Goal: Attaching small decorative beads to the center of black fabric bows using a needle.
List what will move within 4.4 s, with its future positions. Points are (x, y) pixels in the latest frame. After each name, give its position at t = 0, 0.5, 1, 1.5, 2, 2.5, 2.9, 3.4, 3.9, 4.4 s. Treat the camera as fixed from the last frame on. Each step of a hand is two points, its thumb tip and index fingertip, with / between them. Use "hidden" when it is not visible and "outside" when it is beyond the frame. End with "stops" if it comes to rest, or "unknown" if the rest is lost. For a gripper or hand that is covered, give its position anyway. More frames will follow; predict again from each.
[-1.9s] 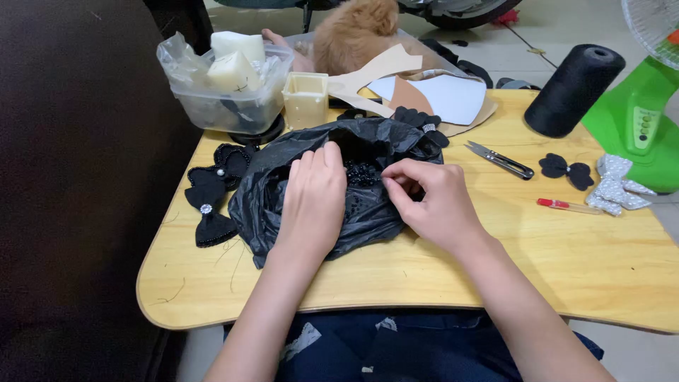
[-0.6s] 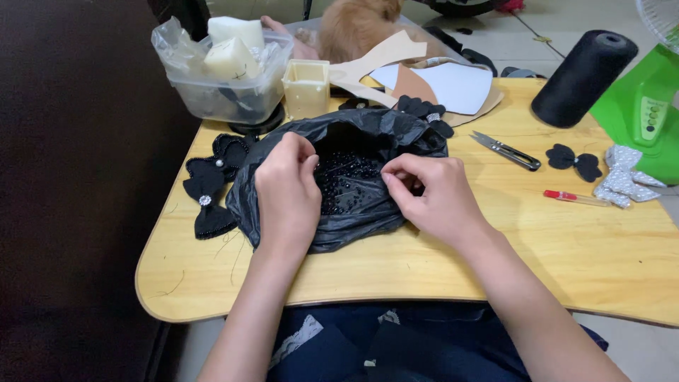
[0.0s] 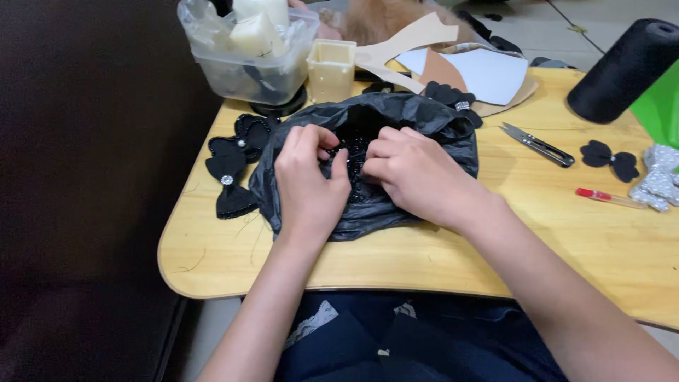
black fabric bow with round rhinestone center: (227, 180) (227, 180) (227, 180) (227, 180) (227, 180) (227, 180) (204, 152) (262, 160) (331, 171) (327, 148)
thin sewing needle with black thread: (358, 176) (360, 168) (363, 158) (367, 148) (406, 125) (441, 103) hidden hidden hidden hidden
left hand: (342, 153)/(334, 146) (331, 142)/(334, 141) (371, 149)/(369, 143) (358, 142)/(362, 156) (277, 150)/(270, 154) (227, 139)/(245, 130) (252, 162)/(260, 154) (260, 99)/(253, 148) (352, 187)/(354, 162) (346, 157)/(328, 120)
right hand: (374, 169)/(376, 180) (388, 171)/(379, 170) (399, 161)/(398, 165) (375, 143)/(369, 147) (444, 97)/(429, 107) (446, 103)/(432, 116) (443, 108)/(427, 121) (465, 83)/(442, 98) (538, 82)/(515, 99) (520, 91)/(497, 111)

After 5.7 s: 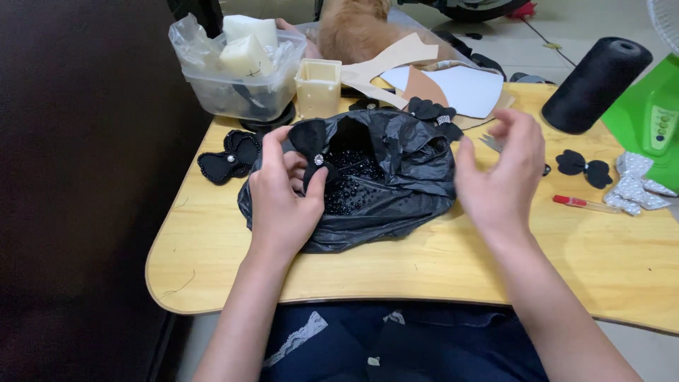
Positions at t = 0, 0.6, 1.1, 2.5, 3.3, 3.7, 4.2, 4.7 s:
black fabric bow with round rhinestone center: (318, 159) (301, 154) (297, 152) (304, 150) (304, 151) (304, 152) (311, 154) (312, 154)
thin sewing needle with black thread: hidden (362, 190) (367, 181) (366, 178) (370, 177) (378, 172) (379, 171) (373, 178)
left hand: (320, 172)/(294, 132) (307, 164)/(270, 128) (302, 164)/(277, 137) (309, 161)/(285, 136) (308, 163)/(285, 136) (312, 164)/(285, 140) (313, 167)/(289, 140) (313, 166)/(298, 141)
right hand: (468, 144)/(495, 117) (373, 189)/(372, 188) (377, 180)/(376, 185) (378, 177)/(374, 185) (384, 172)/(377, 179) (392, 167)/(385, 171) (392, 167)/(385, 171) (387, 174)/(378, 180)

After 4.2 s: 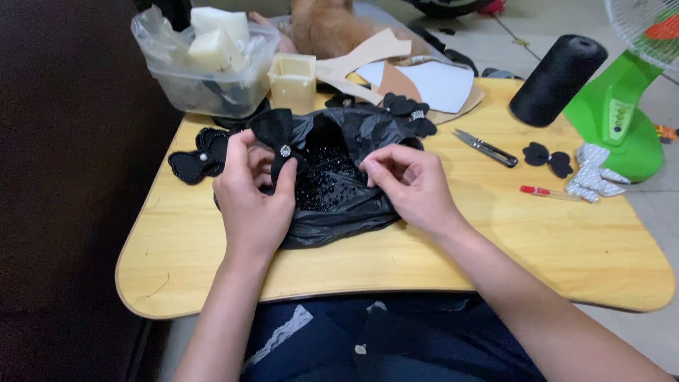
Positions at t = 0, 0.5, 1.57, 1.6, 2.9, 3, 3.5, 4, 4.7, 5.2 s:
black fabric bow with round rhinestone center: (285, 151) (287, 150) (306, 136) (305, 136) hidden hidden hidden hidden (309, 119) (308, 139)
thin sewing needle with black thread: (354, 167) (349, 173) hidden hidden hidden hidden hidden hidden hidden (318, 185)
left hand: (289, 163)/(263, 137) (289, 163)/(272, 138) (356, 199)/(362, 161) (356, 197)/(361, 161) (329, 177)/(338, 181) (327, 177)/(336, 181) (316, 177)/(335, 171) (331, 182)/(336, 157) (296, 137)/(325, 159) (310, 162)/(314, 159)
right hand: (367, 162)/(360, 166) (362, 169)/(354, 176) (360, 176)/(357, 177) (359, 176)/(356, 176) (338, 179)/(323, 153) (326, 179)/(310, 157) (324, 181)/(339, 191) (331, 163)/(338, 174) (324, 148)/(319, 152) (328, 185)/(323, 184)

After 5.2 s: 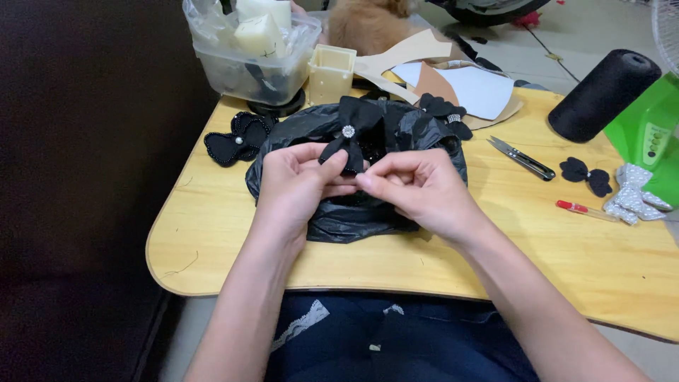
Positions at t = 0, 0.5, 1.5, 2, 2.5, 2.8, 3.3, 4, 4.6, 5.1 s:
black fabric bow with round rhinestone center: (348, 132) (351, 138) (375, 119) (382, 114) (382, 117) (369, 122) (351, 139) (351, 138) (349, 142) (304, 128)
thin sewing needle with black thread: (354, 178) (369, 172) hidden hidden hidden hidden hidden (370, 169) (366, 172) (376, 167)
left hand: (348, 154)/(351, 152) (349, 161)/(349, 159) (216, 155)/(199, 148) (373, 162)/(322, 112) (261, 142)/(246, 120) (202, 152)/(196, 138) (368, 170)/(376, 179) (365, 169)/(370, 177) (368, 175)/(370, 182) (330, 165)/(333, 172)
right hand: (364, 180)/(359, 178) (377, 176)/(373, 169) (384, 147)/(384, 148) (388, 146)/(389, 147) (385, 149)/(380, 146) (378, 153)/(374, 149) (373, 165)/(368, 162) (378, 171)/(377, 164) (374, 181)/(374, 170) (383, 166)/(379, 163)

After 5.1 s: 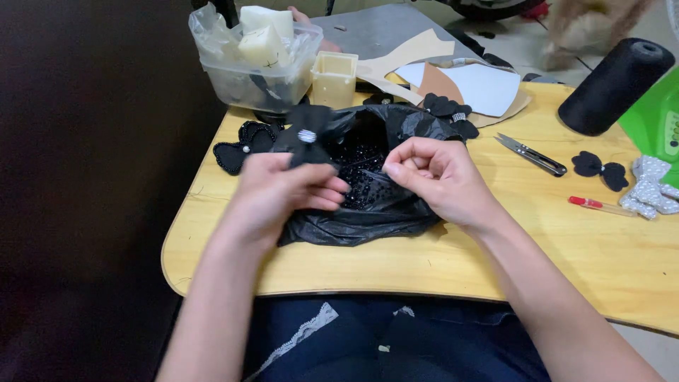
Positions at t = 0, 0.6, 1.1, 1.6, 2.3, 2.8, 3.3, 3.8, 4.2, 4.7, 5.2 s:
black fabric bow with round rhinestone center: (307, 136) (191, 150) (175, 149) (201, 150) (225, 141) (212, 149) (210, 152) (176, 154) (167, 156) (170, 156) (177, 157)
thin sewing needle with black thread: (379, 171) (389, 166) (402, 161) hidden hidden (257, 182) (257, 186) (328, 161) hidden hidden hidden
left hand: (333, 171)/(337, 177) (209, 170)/(225, 166) (187, 160)/(204, 156) (227, 173)/(239, 171) (258, 168)/(261, 175) (248, 176)/(251, 182) (247, 177)/(249, 186) (216, 177)/(220, 182) (207, 177)/(212, 180) (209, 178)/(213, 181) (215, 180)/(219, 184)
right hand: (386, 169)/(382, 166) (397, 163)/(393, 166) (413, 160)/(410, 160) (375, 167)/(368, 155) (284, 184)/(286, 195) (300, 185)/(288, 170) (270, 185)/(266, 190) (333, 154)/(329, 163) (365, 135)/(362, 140) (404, 115)/(404, 125) (399, 115)/(394, 140)

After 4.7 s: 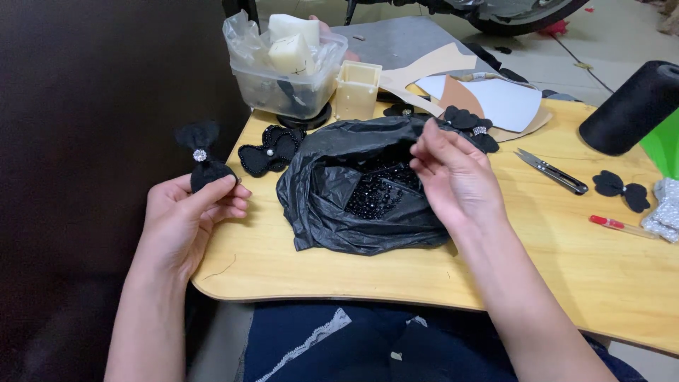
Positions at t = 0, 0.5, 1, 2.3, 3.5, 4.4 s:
black fabric bow with round rhinestone center: (199, 155) (206, 156) (209, 157) (301, 160) (319, 166) (338, 173)
thin sewing needle with black thread: hidden hidden hidden (343, 164) (358, 170) hidden
left hand: (235, 178)/(238, 181) (240, 180)/(244, 184) (244, 181)/(245, 185) (339, 164)/(338, 168) (352, 172)/(348, 178) (361, 189)/(360, 190)
right hand: (429, 125)/(428, 135) (424, 125)/(417, 149) (425, 124)/(412, 144) (351, 177)/(344, 184) (363, 179)/(355, 188) (369, 179)/(379, 191)

